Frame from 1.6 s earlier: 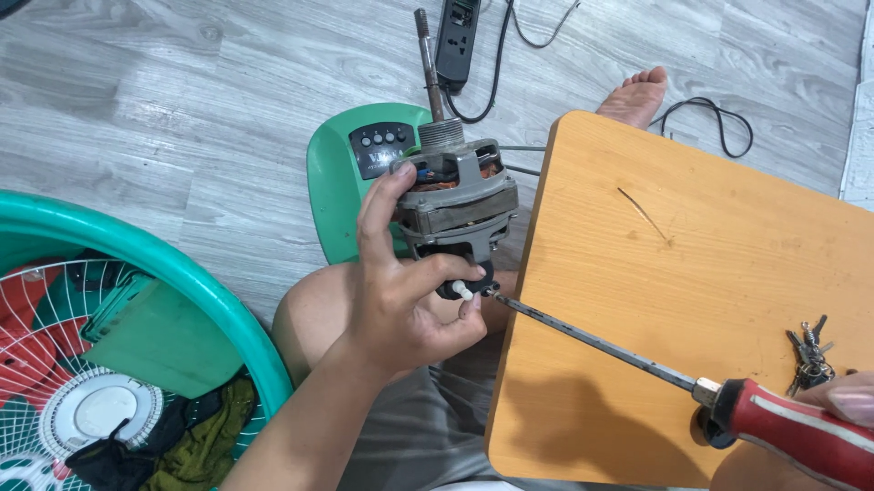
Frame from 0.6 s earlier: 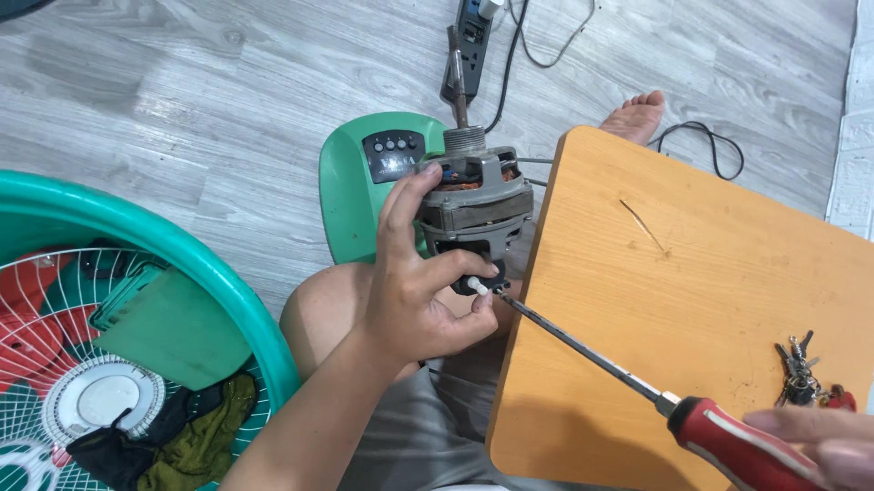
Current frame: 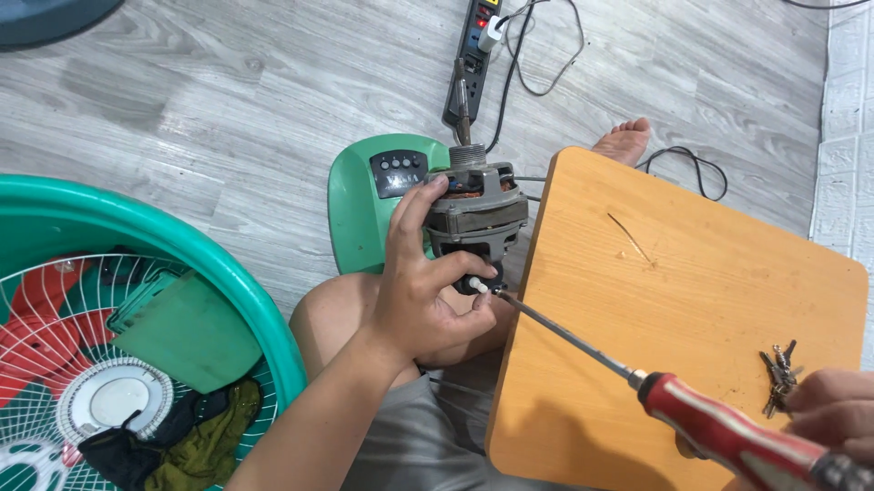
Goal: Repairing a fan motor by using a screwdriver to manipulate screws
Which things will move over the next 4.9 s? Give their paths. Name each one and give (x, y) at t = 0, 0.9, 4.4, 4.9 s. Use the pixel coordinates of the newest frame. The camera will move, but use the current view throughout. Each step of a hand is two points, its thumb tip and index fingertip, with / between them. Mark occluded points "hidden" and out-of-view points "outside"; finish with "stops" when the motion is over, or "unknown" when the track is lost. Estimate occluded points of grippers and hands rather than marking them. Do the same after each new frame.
red and white striped screwdriver: (655, 390) (651, 369) (679, 352) (661, 376)
right hand: (750, 470)/(787, 451) (737, 447)/(780, 394) (826, 477)/(840, 386) outside/(834, 433)

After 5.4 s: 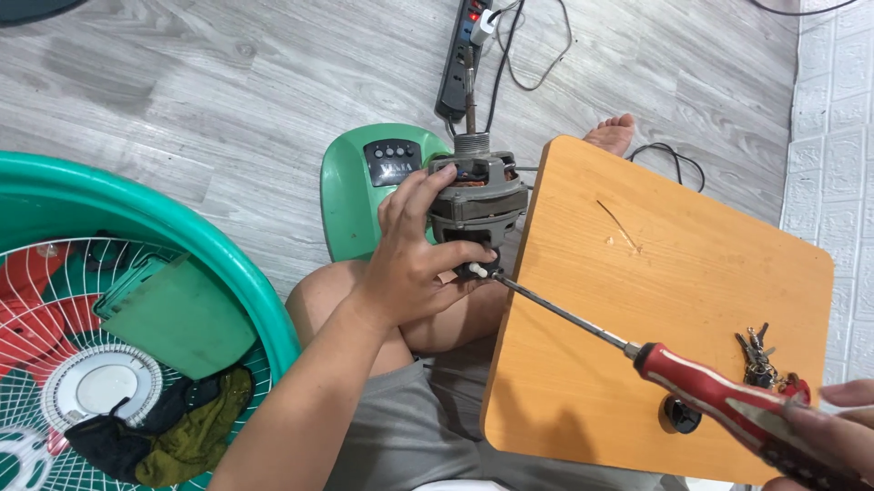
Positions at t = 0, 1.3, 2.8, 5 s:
right hand: (793, 430)/(769, 406) (766, 439)/(779, 437) (716, 423)/(708, 389) unknown

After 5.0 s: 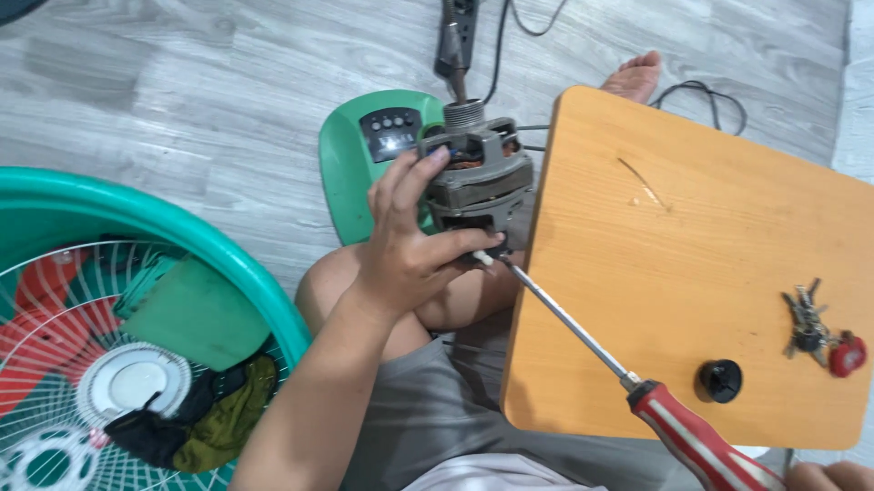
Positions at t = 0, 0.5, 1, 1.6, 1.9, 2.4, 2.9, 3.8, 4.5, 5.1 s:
red and white striped screwdriver: hidden (663, 347) (708, 367) (654, 296) (624, 325) stops
gray fan motor on green stand: (477, 175) (476, 176) (472, 167) (464, 158) (471, 155) (462, 135) (448, 99) (445, 103) (458, 141) (454, 111)
left hand: (490, 245)/(493, 227) (487, 244)/(493, 231) (480, 240)/(449, 220) (447, 201)/(427, 136) (437, 190)/(423, 145) (444, 198)/(406, 140) (445, 201)/(395, 118) (455, 191)/(385, 116) (448, 197)/(406, 122) (455, 185)/(404, 120)

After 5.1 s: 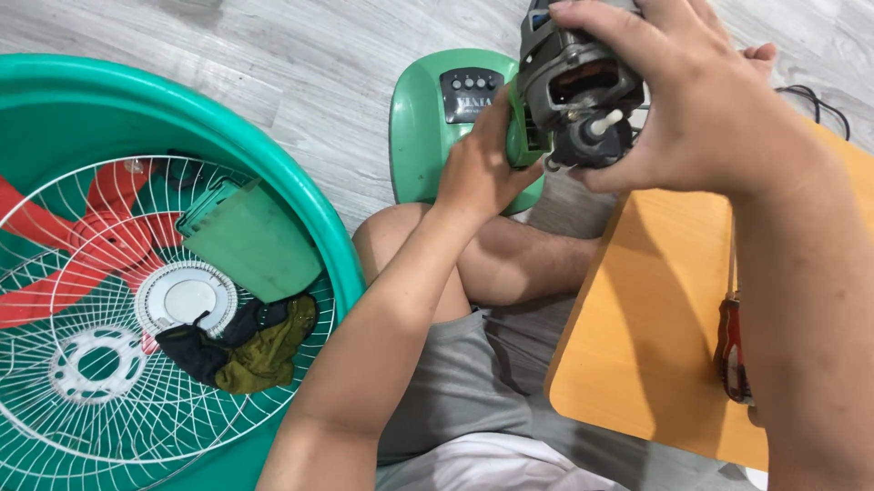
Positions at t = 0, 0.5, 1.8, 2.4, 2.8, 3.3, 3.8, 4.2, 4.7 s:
red and white striped screwdriver: (732, 297) hidden (842, 332) (708, 269) (704, 258) (689, 269) (686, 266) (691, 265) (719, 270)
gray fan motor on green stand: (576, 71) (568, 81) (536, 59) (634, 48) (615, 54) (608, 54) (609, 55) (608, 58) (611, 50)
left hand: (546, 158)/(510, 79) (532, 150)/(505, 73) (534, 140)/(493, 84) (616, 160)/(610, 81) (570, 142)/(583, 86) (576, 142)/(574, 92) (573, 144)/(574, 95) (567, 144)/(574, 98) (575, 145)/(579, 92)
right hand: (599, 171)/(563, 13) (608, 238)/(670, 109) (799, 378)/(805, 346) (702, 335)/(731, 334) (707, 329)/(733, 327) (711, 339)/(732, 337) (709, 339)/(729, 333) (707, 333)/(731, 330) (745, 354)/(766, 332)

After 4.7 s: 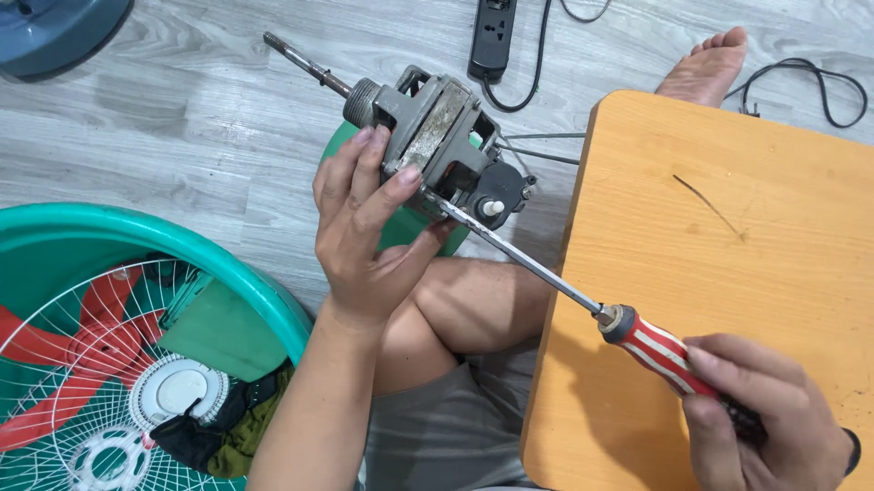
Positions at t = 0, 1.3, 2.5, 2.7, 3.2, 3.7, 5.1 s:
red and white striped screwdriver: (608, 316) (611, 356) (587, 317) (587, 324) (577, 317) (582, 313) (598, 308)
gray fan motor on green stand: (432, 134) (441, 152) (442, 158) (442, 158) (442, 158) (434, 155) (431, 152)
left hand: (456, 209)/(417, 176) (451, 218)/(420, 167) (519, 272)/(551, 266) (527, 271)/(547, 267) (496, 247)/(430, 202) (496, 245)/(384, 144) (476, 241)/(382, 186)
right hand: (685, 392)/(703, 363) (614, 357)/(563, 356) (572, 346)/(544, 272) (611, 390)/(571, 292) (670, 355)/(610, 329) (654, 370)/(622, 333) (638, 368)/(667, 382)

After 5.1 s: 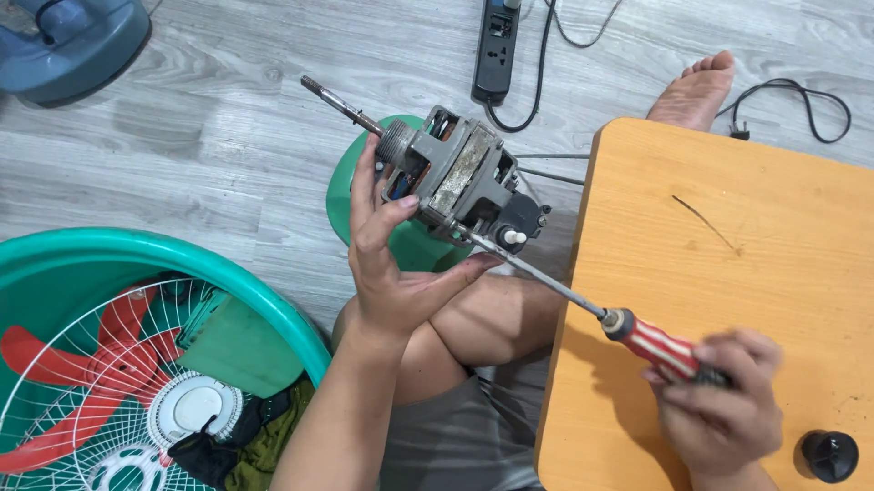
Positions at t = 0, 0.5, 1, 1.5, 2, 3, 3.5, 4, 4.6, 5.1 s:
red and white striped screwdriver: (609, 319) (615, 311) (604, 307) (617, 315) (621, 311) (597, 300) (600, 296) (604, 297) stops
left hand: (496, 257)/(413, 207) (490, 260)/(406, 195) (488, 258)/(415, 203) (484, 252)/(419, 205) stops
right hand: (650, 377)/(678, 390) (673, 379)/(748, 364) (709, 351)/(724, 327) (684, 376)/(735, 343) (720, 371)/(754, 340) (704, 362)/(702, 300) (736, 340)/(707, 304) (684, 366)/(737, 341) (675, 372)/(728, 345) (701, 374)/(756, 310)

